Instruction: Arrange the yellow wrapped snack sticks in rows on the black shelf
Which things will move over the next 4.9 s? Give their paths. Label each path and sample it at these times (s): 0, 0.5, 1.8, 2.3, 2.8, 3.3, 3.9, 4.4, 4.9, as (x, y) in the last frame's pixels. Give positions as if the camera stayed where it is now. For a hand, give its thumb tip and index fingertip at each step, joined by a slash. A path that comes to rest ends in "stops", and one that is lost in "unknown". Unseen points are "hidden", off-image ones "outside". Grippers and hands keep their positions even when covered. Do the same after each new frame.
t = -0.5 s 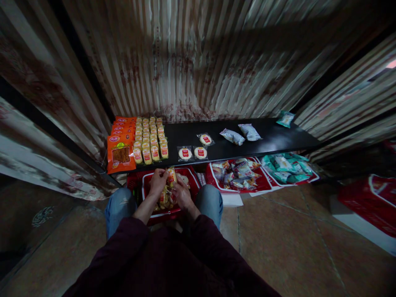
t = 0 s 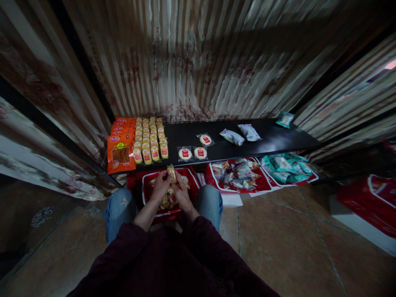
yellow wrapped snack stick: (171, 174) (170, 173) (168, 175) (167, 174) (168, 173) (172, 173) (172, 170) (171, 168) (169, 158)
left hand: (172, 175)/(171, 172) (170, 174)/(170, 171) (168, 176)/(167, 175) (167, 176)/(166, 175) (169, 176)/(167, 175) (169, 177)/(169, 175) (169, 176)/(170, 172) (167, 175)/(168, 171) (165, 167)/(167, 161)
right hand: (171, 182)/(172, 172) (173, 180)/(173, 172) (172, 183)/(173, 172) (171, 181)/(171, 174) (174, 181)/(171, 174) (174, 180)/(174, 173) (174, 176)/(174, 171) (175, 174)/(174, 169) (172, 164)/(172, 159)

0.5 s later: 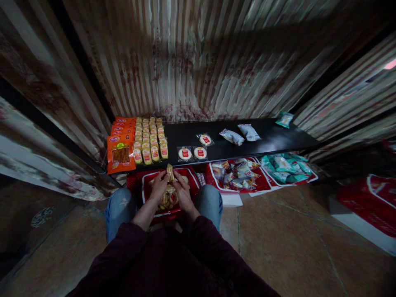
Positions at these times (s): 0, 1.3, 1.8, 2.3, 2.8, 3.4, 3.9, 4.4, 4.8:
yellow wrapped snack stick: (170, 173) (168, 175) (167, 174) (168, 173) (171, 173) (172, 170) (171, 168) (169, 158) (166, 153)
left hand: (169, 174)/(170, 171) (168, 175)/(167, 175) (167, 176)/(166, 175) (169, 176)/(166, 175) (169, 177)/(169, 175) (169, 176)/(169, 172) (167, 175)/(167, 171) (165, 167)/(167, 161) (164, 162)/(164, 155)
right hand: (173, 180)/(173, 172) (172, 183)/(173, 172) (171, 181)/(171, 174) (174, 181)/(171, 174) (174, 180)/(174, 173) (174, 176)/(174, 171) (174, 174)/(174, 169) (172, 164)/(172, 159) (169, 158)/(169, 155)

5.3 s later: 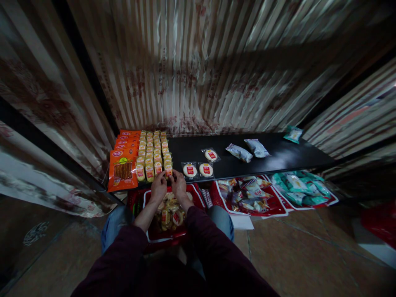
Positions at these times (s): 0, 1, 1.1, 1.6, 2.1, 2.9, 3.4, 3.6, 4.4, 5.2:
left hand: (163, 179)/(166, 172) (165, 184)/(170, 175) (164, 184)/(170, 175) (164, 182)/(168, 172) (164, 180)/(167, 171) (165, 180)/(169, 170) (167, 174)/(168, 162) (161, 152)/(160, 143) (162, 148)/(159, 141) (175, 176)/(178, 171)
right hand: (172, 176)/(171, 171) (175, 174)/(174, 170) (176, 169)/(175, 165) (172, 159)/(171, 156) (169, 159)/(168, 156) (172, 158)/(171, 156) (177, 154)/(175, 152) (177, 147)/(175, 146) (173, 140)/(170, 139) (178, 167)/(174, 166)

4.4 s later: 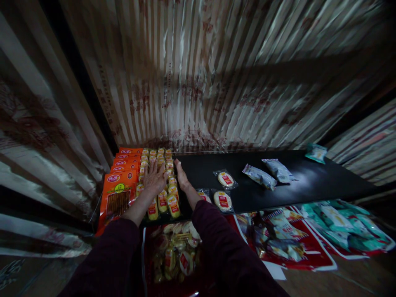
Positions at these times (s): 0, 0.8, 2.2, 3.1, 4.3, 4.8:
yellow wrapped snack stick: hidden hidden hidden (169, 261) (183, 266) (185, 260)
left hand: (166, 173)/(163, 163) (185, 219)/(189, 209) (166, 274)/(166, 260) (168, 273)/(169, 258) (176, 279)/(178, 264) (180, 274)/(179, 258)
right hand: (179, 162)/(175, 159) (189, 205)/(182, 200) (171, 265)/(167, 263) unknown

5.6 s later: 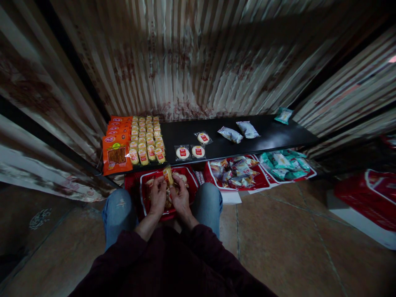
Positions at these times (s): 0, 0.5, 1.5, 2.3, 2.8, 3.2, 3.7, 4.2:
yellow wrapped snack stick: (168, 176) (167, 175) (166, 176) (165, 177) (163, 178) (165, 173) (168, 168) (169, 163)
right hand: (172, 186)/(173, 176) (171, 186)/(171, 175) (172, 188)/(171, 177) (171, 189)/(166, 183) (170, 189)/(167, 180) (171, 186)/(170, 177) (170, 180)/(170, 170) (173, 170)/(173, 165)

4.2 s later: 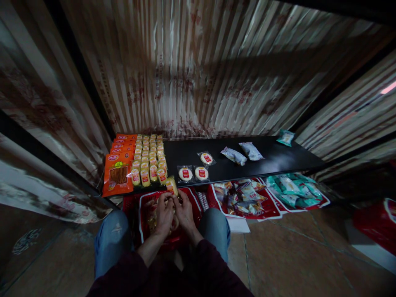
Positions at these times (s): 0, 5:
yellow wrapped snack stick: (171, 186) (166, 139)
left hand: (172, 198)/(172, 196) (178, 146)/(178, 144)
right hand: (175, 195)/(175, 189) (175, 147)/(172, 143)

